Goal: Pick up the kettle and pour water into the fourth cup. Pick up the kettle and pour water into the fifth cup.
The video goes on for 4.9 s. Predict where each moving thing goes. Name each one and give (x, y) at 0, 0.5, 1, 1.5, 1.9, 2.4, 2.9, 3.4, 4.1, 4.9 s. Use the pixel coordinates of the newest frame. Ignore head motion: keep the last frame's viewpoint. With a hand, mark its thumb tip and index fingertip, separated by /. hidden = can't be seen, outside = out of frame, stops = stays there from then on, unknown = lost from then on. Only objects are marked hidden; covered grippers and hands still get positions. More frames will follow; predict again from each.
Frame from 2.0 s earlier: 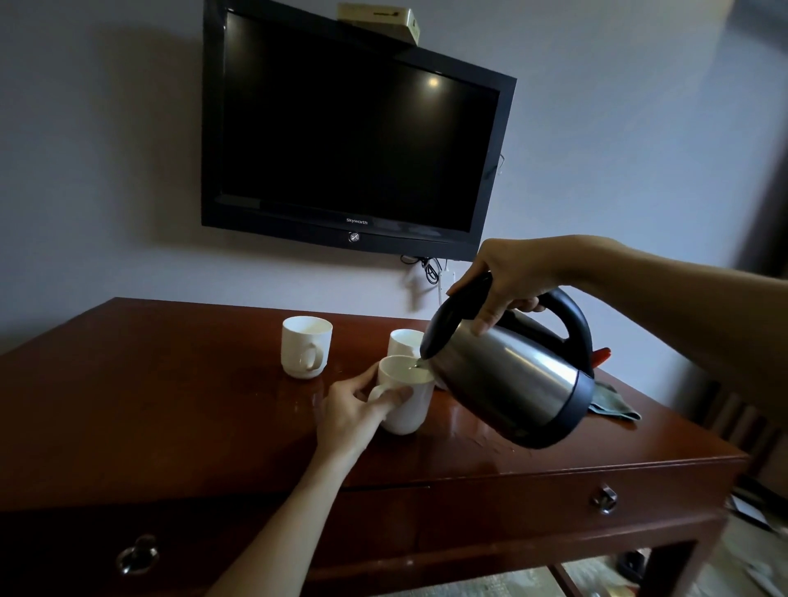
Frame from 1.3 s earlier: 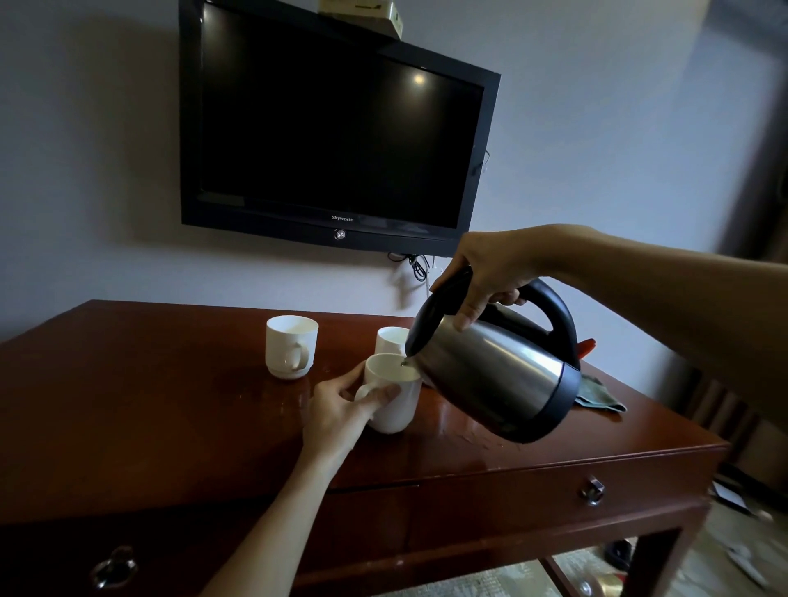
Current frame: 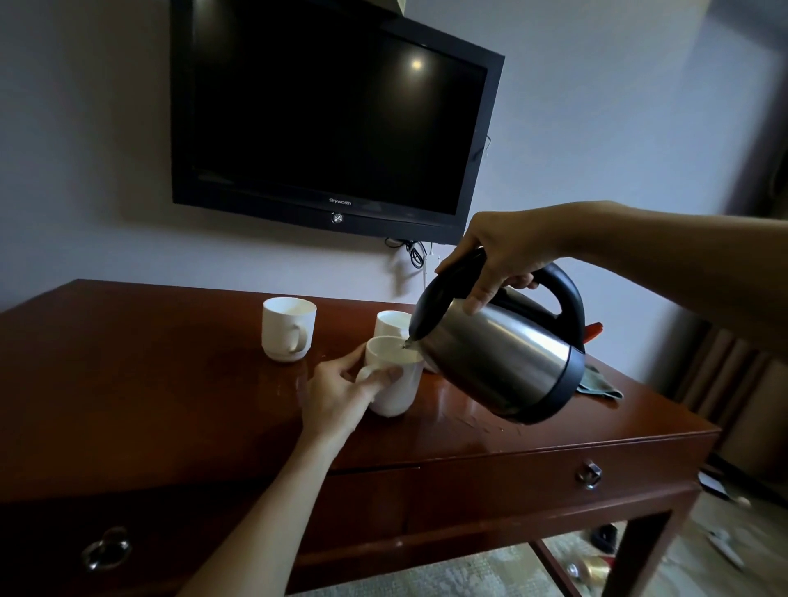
stainless steel kettle: (499, 347) (498, 348) (497, 344) (495, 352) (511, 373) (493, 378) (493, 376) (493, 370) (492, 376) (515, 388)
white ceramic mug: (393, 374) (392, 376) (393, 375) (391, 375) (389, 372) (357, 356) (353, 333) (353, 324) (350, 333) (350, 333)
white ceramic mug: (288, 329) (288, 329) (288, 329) (288, 329) (288, 329) (288, 329) (288, 329) (288, 329) (293, 324) (397, 387)
left hand: (401, 365)/(381, 341) (404, 367)/(382, 343) (403, 364)/(378, 339) (403, 362)/(377, 338) (409, 358)/(362, 333) (380, 344)/(344, 346) (371, 328)/(332, 331) (368, 309)/(333, 321) (325, 328)/(276, 326) (414, 394)/(390, 368)
right hand: (466, 306)/(440, 277) (466, 307)/(439, 278) (467, 305)/(435, 273) (473, 310)/(450, 280) (525, 329)/(523, 288) (516, 348)/(528, 302) (518, 349)/(521, 302) (521, 346)/(521, 300) (521, 350)/(520, 307) (502, 330)/(495, 284)

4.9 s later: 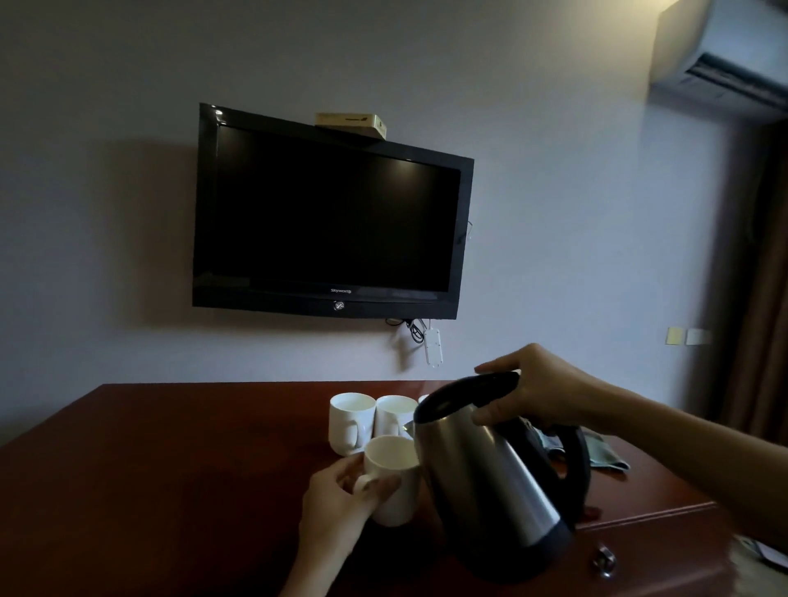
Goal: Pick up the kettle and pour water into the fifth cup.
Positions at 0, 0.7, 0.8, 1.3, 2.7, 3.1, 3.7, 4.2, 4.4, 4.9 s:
stainless steel kettle: (492, 478) (490, 454) (488, 451) (487, 446) (489, 447) (488, 449) (486, 446) (482, 442) stops
left hand: (406, 486)/(382, 462) (396, 477)/(378, 455) (398, 476)/(377, 456) (392, 477)/(377, 451) stops
right hand: (474, 422)/(468, 376) (462, 411)/(443, 384) (460, 410)/(442, 385) (453, 403)/(430, 373) (452, 405)/(427, 371) (452, 407)/(429, 377) (449, 407)/(426, 375) (444, 404)/(420, 373) (438, 402)/(417, 373) (448, 403)/(422, 372)

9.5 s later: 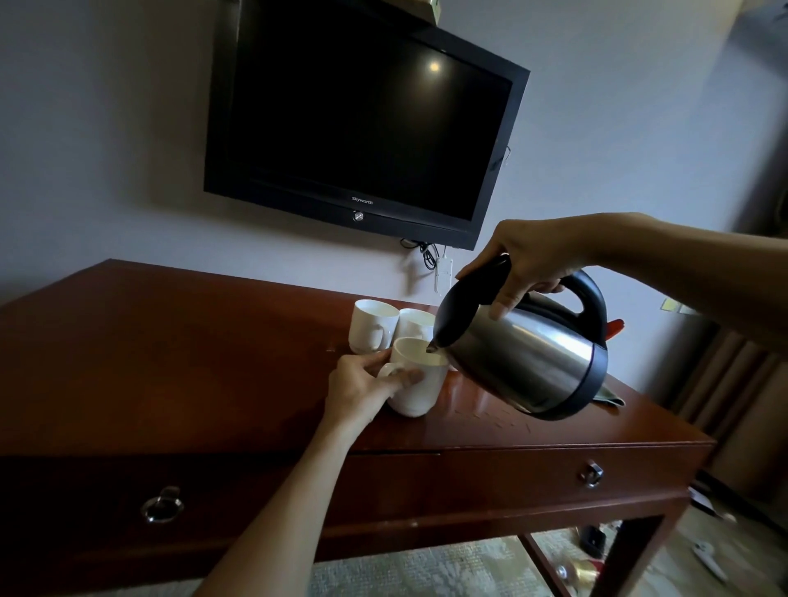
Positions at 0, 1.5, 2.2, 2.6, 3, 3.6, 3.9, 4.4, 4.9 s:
stainless steel kettle: (521, 345) (515, 340) (516, 339) (519, 341) (516, 340) (515, 337) (515, 337) (513, 334) (510, 333)
right hand: (492, 313)/(456, 280) (487, 312)/(449, 279) (489, 311)/(451, 278) (491, 311)/(454, 279) (489, 312)/(449, 277) (482, 312)/(443, 277) stops

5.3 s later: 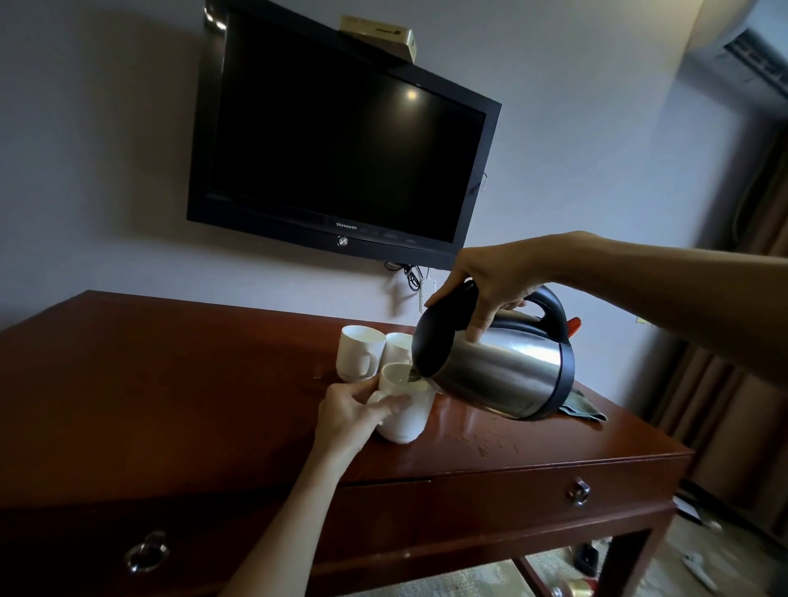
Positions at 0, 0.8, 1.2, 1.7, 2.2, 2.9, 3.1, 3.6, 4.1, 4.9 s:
stainless steel kettle: (492, 357) (506, 340) (501, 340) (497, 337) (499, 335) (500, 338) (497, 339) (496, 352) (494, 349) (498, 404)
left hand: (414, 398)/(400, 380) (418, 397)/(401, 389) (418, 399)/(400, 386) (415, 398)/(401, 386) (415, 400)/(397, 389) (411, 399)/(391, 378) (410, 399)/(388, 375) (406, 398)/(384, 375) (403, 402)/(384, 377) (423, 396)/(399, 389)
right hand: (469, 333)/(427, 305) (478, 322)/(436, 296) (473, 321)/(431, 296) (466, 327)/(425, 300) (466, 332)/(424, 302) (472, 325)/(430, 297) (471, 325)/(428, 297) (474, 335)/(434, 304) (472, 342)/(430, 307) (522, 377)/(527, 333)

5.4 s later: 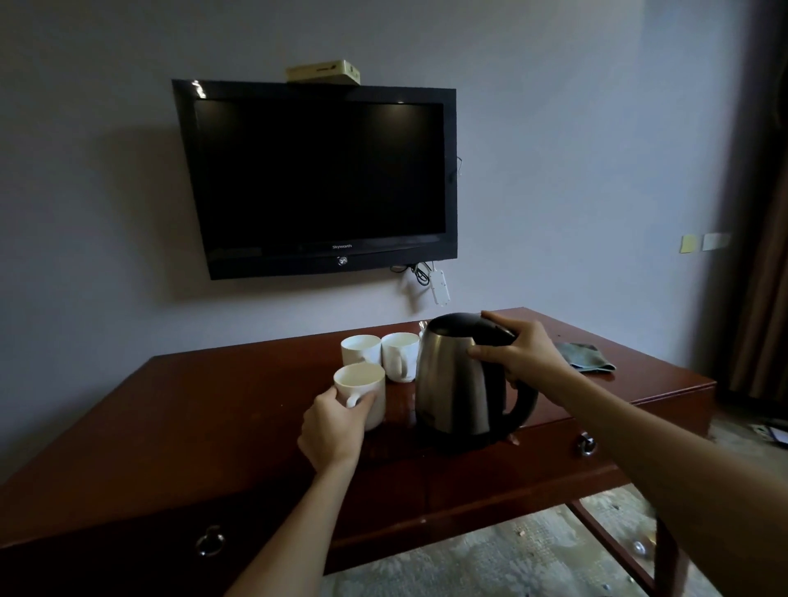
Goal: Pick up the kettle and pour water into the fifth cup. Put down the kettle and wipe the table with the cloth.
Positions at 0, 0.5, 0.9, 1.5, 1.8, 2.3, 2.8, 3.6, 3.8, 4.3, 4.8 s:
stainless steel kettle: (465, 379) (466, 380) (461, 379) (459, 377) (495, 380) (556, 335) (528, 283) (510, 293) (512, 301) stops
white ceramic mug: (361, 394) (317, 381) (311, 369) (317, 368) (319, 378) stops
folded blue-green cloth: (584, 357) (584, 357) (584, 357) (584, 357) (584, 357) (584, 357) (584, 357) (584, 357) (584, 357) (567, 363) (537, 393)
left hand: (374, 389)/(352, 393) (332, 374)/(305, 387) (334, 359)/(309, 373) (343, 347)/(307, 347) (433, 348)/(406, 309) (508, 324)/(486, 282) (505, 283)/(494, 262) (527, 315)/(523, 307) (557, 334)/(561, 334) (563, 362)/(558, 347) (532, 394)/(524, 371)
right hand: (470, 353)/(480, 312) (471, 353)/(475, 314) (466, 350)/(470, 309) (465, 350)/(474, 308) (506, 351)/(506, 312) (570, 298)/(589, 265) (535, 261)/(553, 246) (528, 289)/(557, 276) (564, 331)/(563, 328) (570, 358)/(560, 350) (540, 386)/(526, 372)

